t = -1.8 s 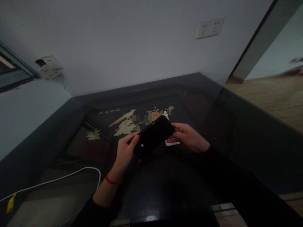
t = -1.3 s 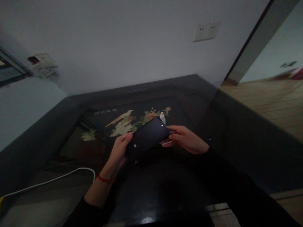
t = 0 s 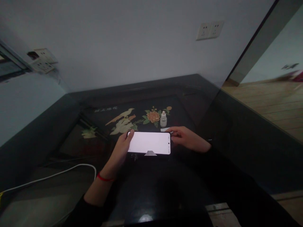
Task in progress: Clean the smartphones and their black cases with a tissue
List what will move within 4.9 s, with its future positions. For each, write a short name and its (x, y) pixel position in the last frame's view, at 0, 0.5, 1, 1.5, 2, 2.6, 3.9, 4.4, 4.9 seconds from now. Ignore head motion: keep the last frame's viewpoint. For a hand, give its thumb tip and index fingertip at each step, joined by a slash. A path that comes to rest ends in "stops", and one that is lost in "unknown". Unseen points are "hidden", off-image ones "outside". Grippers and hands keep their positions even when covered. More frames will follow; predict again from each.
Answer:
black smartphone: (149, 143) (146, 145) (146, 140) (147, 130) (159, 144) (155, 135) (144, 126) (147, 136) (151, 137)
black phone case: (149, 143) (146, 143) (147, 138) (147, 128) (155, 143) (150, 135) hidden (127, 127) (136, 134)
left hand: (136, 131)/(138, 136) (128, 129)/(129, 136) (124, 129)/(127, 136) (125, 134)/(132, 130) (159, 165)/(155, 133) (155, 148)/(147, 127) unknown
right hand: (168, 141)/(161, 135) (167, 143)/(161, 138) (168, 134)/(165, 129) (164, 133)/(164, 119) (162, 132)/(166, 122) (151, 140)/(158, 122) (145, 131)/(151, 115) (146, 135)/(154, 121) unknown

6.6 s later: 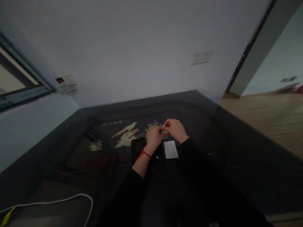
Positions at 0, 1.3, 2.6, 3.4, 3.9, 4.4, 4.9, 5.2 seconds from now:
small white bottle cap: (164, 126) (163, 125) (170, 118) (164, 127) stops
left hand: (166, 134)/(161, 133) (167, 134)/(162, 132) (166, 134)/(163, 129) (168, 134)/(164, 131) (167, 134)/(163, 131) (158, 136)/(156, 128) (137, 151)/(134, 148) unknown
right hand: (162, 128)/(164, 127) (163, 125)/(163, 127) (172, 115)/(170, 116) (164, 126)/(165, 127) (165, 123)/(171, 125) (176, 145)/(177, 140) (174, 145)/(177, 141) (169, 151)/(171, 147)

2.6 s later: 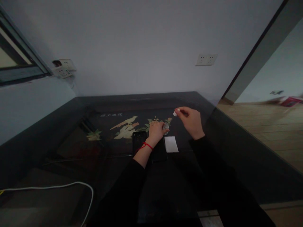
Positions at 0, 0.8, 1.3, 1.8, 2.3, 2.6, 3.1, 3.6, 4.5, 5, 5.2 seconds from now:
black phone case: (140, 146) (140, 146) (140, 146) (140, 146) (141, 147) (142, 146) (144, 143) (156, 156) (156, 168) (157, 163) (157, 163)
white folded tissue: (171, 144) (171, 144) (171, 144) (171, 144) (171, 144) (169, 143) (168, 141) (172, 132) (159, 158) (166, 137) (164, 142)
small white bottle cap: (175, 113) (166, 122) stops
left hand: (166, 130)/(164, 126) (168, 130)/(165, 127) (168, 130)/(163, 128) (159, 131)/(157, 124) (136, 144)/(134, 141) unknown
right hand: (176, 111)/(174, 112) (166, 122)/(166, 123) (167, 119)/(173, 122) (175, 141)/(176, 136) (173, 141)/(176, 138) (168, 147)/(171, 143) (164, 139)/(165, 136) (174, 134)/(171, 131) (160, 157)/(155, 159) (170, 141)/(164, 139) (168, 144)/(160, 140)

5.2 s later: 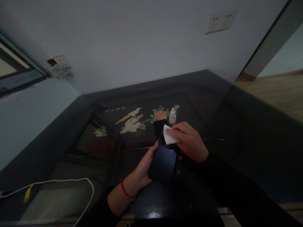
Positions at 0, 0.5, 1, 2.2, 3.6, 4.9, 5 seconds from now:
black phone case: (165, 158) (164, 157) (164, 157) (163, 149) (158, 144) (150, 141) (152, 143)
white folded tissue: (170, 135) (168, 143) (171, 136) (159, 166) (159, 169) (163, 157) (163, 149)
left hand: (158, 143)/(173, 145) (158, 142)/(171, 146) (157, 142)/(173, 146) (151, 139)/(163, 136) (145, 135)/(160, 132) (141, 137)/(156, 133) (144, 138)/(157, 135)
right hand: (176, 136)/(167, 131) (172, 141)/(163, 139) (176, 137)/(165, 134) (163, 163)/(154, 160) (163, 166)/(153, 164) (163, 158)/(158, 161) (167, 151)/(158, 151)

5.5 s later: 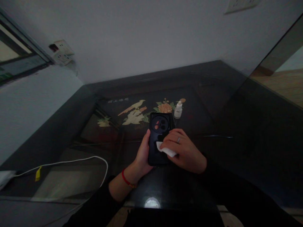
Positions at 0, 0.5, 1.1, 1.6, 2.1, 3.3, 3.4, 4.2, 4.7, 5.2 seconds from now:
black phone case: (160, 139) (156, 136) (160, 139) (162, 141) (160, 139) (164, 145) (165, 147) (169, 157) (166, 151) (169, 156)
white folded tissue: (166, 149) (164, 163) (173, 134) (173, 135) (172, 143) (178, 135) (183, 126) (179, 131) (182, 129) (183, 128)
left hand: (151, 132)/(165, 131) (148, 128)/(162, 126) (153, 132)/(166, 133) (156, 133)/(167, 133) (154, 132)/(168, 134) (160, 135)/(166, 132) (159, 135)/(173, 138) (162, 141)/(183, 156) (158, 136)/(177, 145) (161, 140)/(182, 152)
right hand: (166, 148)/(161, 149) (162, 161)/(158, 163) (176, 135)/(168, 133) (175, 136)/(168, 136) (174, 144)/(168, 145) (181, 137)/(173, 137) (185, 129)/(175, 127) (183, 130)/(171, 127) (184, 130)/(175, 128) (183, 129)/(174, 126)

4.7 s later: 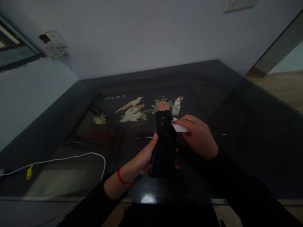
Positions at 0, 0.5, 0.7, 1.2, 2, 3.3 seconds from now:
black phone case: (164, 148) (167, 152) (168, 156) (168, 156) (162, 144) (166, 152)
white folded tissue: (179, 126) (181, 125) (176, 133) (182, 127) (178, 129) (174, 140)
left hand: (156, 133)/(175, 142) (159, 137)/(179, 149) (161, 138)/(182, 153) (160, 138)/(181, 153) (153, 131)/(173, 139) (159, 137)/(180, 149)
right hand: (182, 127)/(173, 125) (181, 126)/(172, 123) (178, 131)/(167, 128) (180, 128)/(171, 125) (177, 131)/(169, 129) (174, 136)/(165, 134)

